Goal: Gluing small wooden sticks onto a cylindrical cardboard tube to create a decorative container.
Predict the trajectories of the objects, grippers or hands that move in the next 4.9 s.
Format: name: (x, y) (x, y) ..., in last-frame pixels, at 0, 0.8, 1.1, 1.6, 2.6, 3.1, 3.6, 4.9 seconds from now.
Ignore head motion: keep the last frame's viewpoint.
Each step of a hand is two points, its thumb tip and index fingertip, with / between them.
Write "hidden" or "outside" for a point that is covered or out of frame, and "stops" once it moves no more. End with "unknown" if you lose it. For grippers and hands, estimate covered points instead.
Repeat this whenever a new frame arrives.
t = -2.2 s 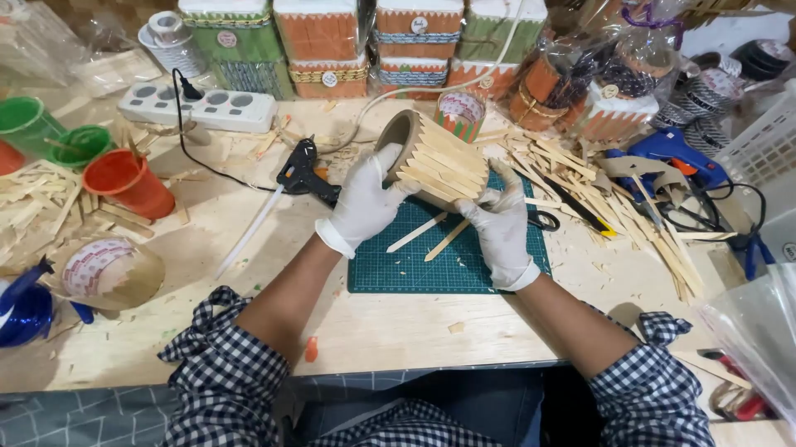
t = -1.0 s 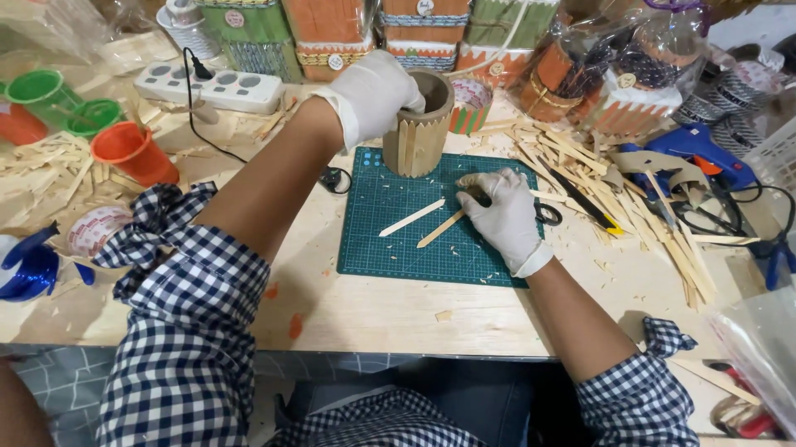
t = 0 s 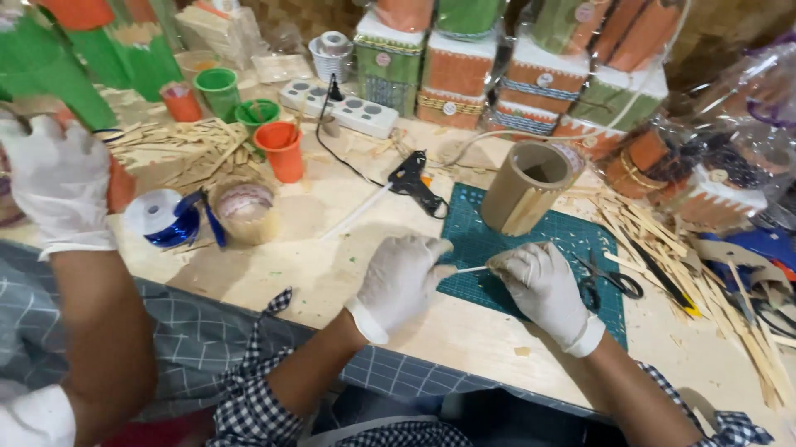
pale pointed wooden stick: (471, 269) (347, 172) (351, 120) (373, 142) (383, 159) (384, 159) (384, 160) (384, 135)
black hot glue gun: (412, 179) (406, 176) (422, 160) (425, 169) (424, 176) (424, 174) (421, 175) (389, 176)
left hand: (456, 270)/(451, 250) (330, 199)/(326, 194) (338, 156)/(337, 146) (370, 169)/(364, 163) (368, 179)/(364, 174) (369, 179)/(364, 174) (371, 183)/(366, 177) (366, 184)/(355, 182)
right hand: (491, 267)/(499, 270) (402, 201)/(427, 178) (423, 180)/(438, 165) (419, 179)/(426, 194) (425, 191)/(426, 206) (421, 189)/(420, 204) (424, 188)/(424, 202) (383, 192)/(399, 167)

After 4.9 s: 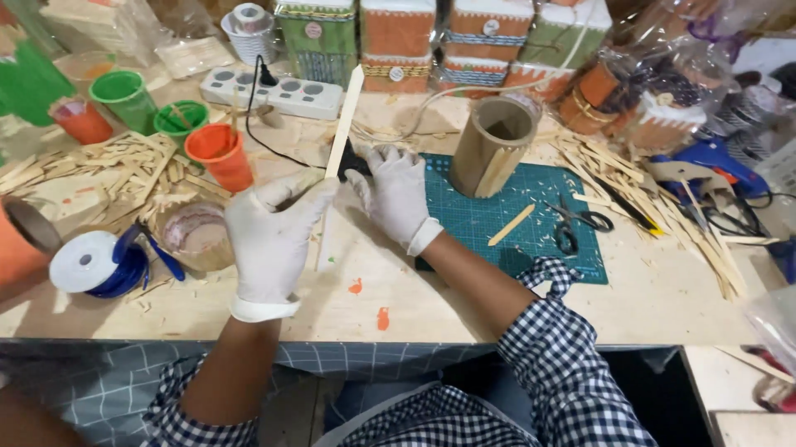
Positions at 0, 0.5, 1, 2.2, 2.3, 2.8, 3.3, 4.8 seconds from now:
cardboard tube partly covered with wooden sticks: (493, 147) (493, 147) (493, 147) (505, 157) (502, 158) (498, 156) (494, 159) (496, 163)
pale pointed wooden stick: (345, 123) (466, 201) outside (770, 80) (661, 115) (541, 165) (509, 163) (499, 177)
left hand: (337, 182)/(324, 181) (443, 245)/(428, 251) (482, 120)/(504, 94) (504, 180)/(494, 148) (499, 177)/(491, 146) (499, 170)/(487, 138) (494, 177)/(485, 147) (507, 172)/(496, 151)
right hand: (350, 180)/(360, 150) (444, 249)/(440, 258) (713, 94)/(683, 105) (724, 120)/(730, 126) (636, 149)/(641, 152) (543, 189)/(544, 186) (531, 186)/(544, 173) (523, 188)/(537, 182)

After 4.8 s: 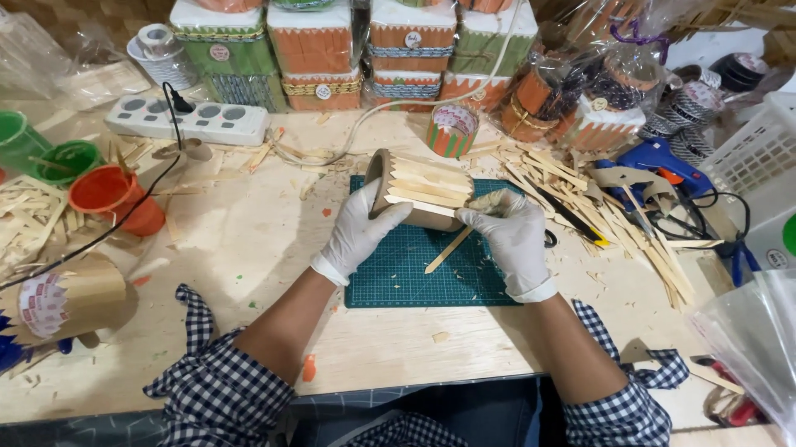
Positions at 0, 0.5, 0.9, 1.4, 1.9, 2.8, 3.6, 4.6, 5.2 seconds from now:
cardboard tube partly covered with wooden sticks: (420, 190) (421, 191) (421, 191) (421, 191) (421, 190) (429, 190) (420, 169) (426, 170) (419, 169)
tan pointed wooden stick: (448, 250) (448, 250) (448, 250) (448, 250) (448, 250) (448, 250) (449, 252) (442, 231) (312, 191)
left hand: (423, 205)/(414, 181) (426, 204)/(418, 186) (426, 206)/(417, 184) (424, 203)/(416, 186) (419, 201)/(414, 193) (420, 222)/(420, 207) (418, 190)/(423, 166) (433, 199)/(434, 134) (292, 188)/(284, 172)
right hand: (451, 214)/(466, 207) (452, 213)/(469, 208) (453, 213)/(469, 210) (453, 212)/(470, 207) (449, 217)/(471, 193) (439, 228)/(489, 192) (466, 233)/(469, 224) (460, 229)/(462, 224) (356, 193)/(357, 188)

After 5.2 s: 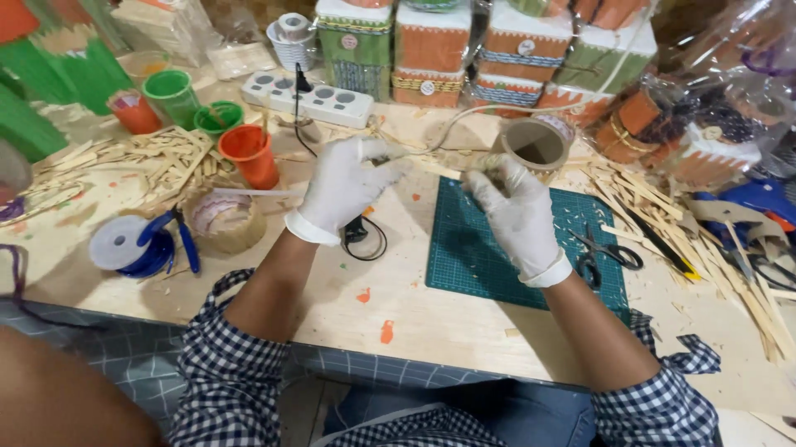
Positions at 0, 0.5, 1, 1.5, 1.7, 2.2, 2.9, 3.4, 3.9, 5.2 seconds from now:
tan pointed wooden stick: (434, 168) (393, 116) (362, 78) (257, 45) (342, 87) (377, 140) (356, 139) (357, 137) (357, 137) (321, 82)
black hot glue gun: (354, 228) (357, 193) (395, 164) (435, 142) (436, 145) (425, 155) (420, 155) (422, 155) (424, 155) (393, 168)
left hand: (413, 164)/(407, 149) (371, 137)/(364, 138) (333, 120)/(334, 122) (240, 98)/(255, 101) (319, 120)/(317, 120) (352, 150)/(350, 156) (355, 154)/(349, 149) (356, 155)/(351, 151) (357, 154)/(348, 150) (294, 111)/(283, 108)
right hand: (464, 178)/(465, 174) (343, 226)/(364, 211) (402, 189)/(416, 171) (426, 165)/(435, 154) (429, 163)/(434, 165) (430, 173)/(425, 186) (425, 172)/(419, 188) (426, 173)/(419, 188) (427, 173)/(424, 187) (396, 191)/(409, 164)

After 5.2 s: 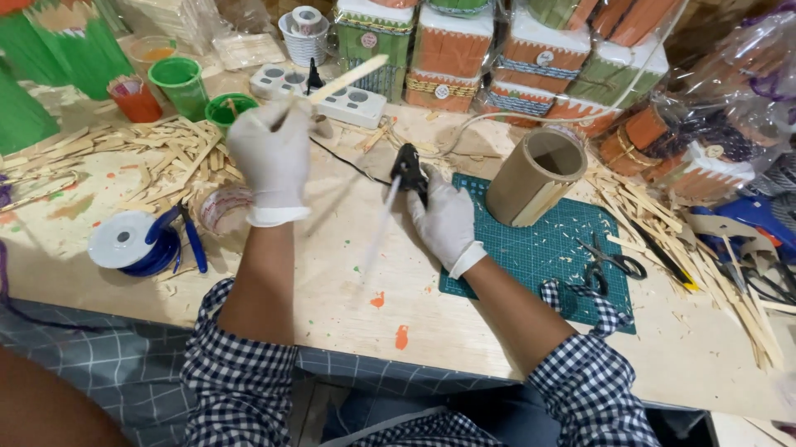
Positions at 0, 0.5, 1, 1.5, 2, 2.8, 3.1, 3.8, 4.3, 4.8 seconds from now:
cardboard tube partly covered with wooden sticks: (535, 178) (535, 178) (535, 178) (541, 182) (559, 209) (561, 222) stops
pale pointed wooden stick: hidden hidden hidden hidden (576, 204) (576, 227) (576, 227) (577, 230) stops
tan pointed wooden stick: (346, 79) (445, 169) (533, 230) (646, 224) (593, 219) (575, 244) (568, 240) (573, 239) stops
black hot glue gun: (408, 170) (390, 179) stops
left hand: (315, 108)/(304, 104) (390, 164)/(392, 162) (486, 216)/(490, 222) (533, 169)/(551, 166) (565, 227)/(566, 191) (566, 245)/(560, 212) (566, 247)/(564, 210) (583, 231)/(580, 220) (586, 234)/(573, 220) (579, 235)/(564, 222)
right hand: (410, 193)/(424, 166) (473, 197)/(485, 185) (556, 252)/(583, 254) (639, 249)/(650, 245) (604, 253)/(616, 245) (603, 263)/(610, 255) (602, 258)/(615, 249) (595, 253)/(608, 246) (595, 258)/(609, 255) (607, 254)/(625, 251)

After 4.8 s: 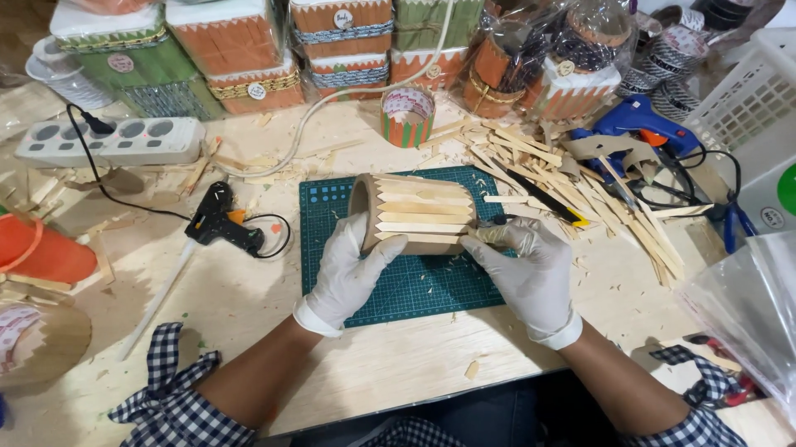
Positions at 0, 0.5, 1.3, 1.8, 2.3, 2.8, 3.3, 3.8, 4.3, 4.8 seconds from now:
cardboard tube partly covered with wooden sticks: (413, 214) (415, 216) (413, 215) (418, 220) (413, 215) (408, 199) (394, 186) (383, 193) stops
small wood chip: (471, 369) (471, 369) (471, 369) (471, 369) (471, 369) (471, 369) (471, 369) (471, 374) (358, 318) hidden
left hand: (414, 234)/(401, 219) (409, 238)/(399, 223) (421, 225)/(409, 231) (433, 247)/(411, 256) (415, 259)/(402, 245) (401, 259)/(374, 222) (372, 210)/(378, 192) (349, 215)/(354, 155) (347, 339)/(342, 319) (155, 182)/(153, 178)
right hand: (460, 239)/(475, 231) (457, 237)/(471, 230) (448, 237)/(467, 233) (433, 249)/(482, 246) (432, 257)/(479, 256) (423, 267)/(460, 260) (505, 202)/(521, 226) (476, 394)/(465, 364) (368, 325)/(365, 316) (212, 206)/(216, 193)

